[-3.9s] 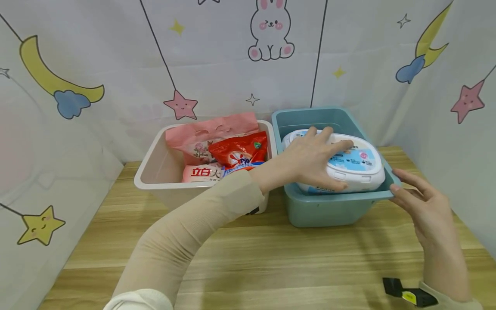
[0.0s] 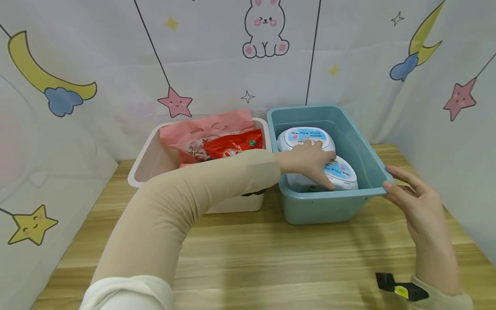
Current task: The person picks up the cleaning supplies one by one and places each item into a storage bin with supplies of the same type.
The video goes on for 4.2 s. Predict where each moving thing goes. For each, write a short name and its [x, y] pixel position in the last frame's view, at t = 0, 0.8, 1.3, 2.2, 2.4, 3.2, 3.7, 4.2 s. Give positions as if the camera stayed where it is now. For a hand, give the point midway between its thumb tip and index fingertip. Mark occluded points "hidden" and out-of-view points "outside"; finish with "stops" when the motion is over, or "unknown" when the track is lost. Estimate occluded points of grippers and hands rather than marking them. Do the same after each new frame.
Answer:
left hand: [329, 171] [330, 174] [330, 175] [325, 175] [323, 176] [321, 177] [323, 177] [318, 179]

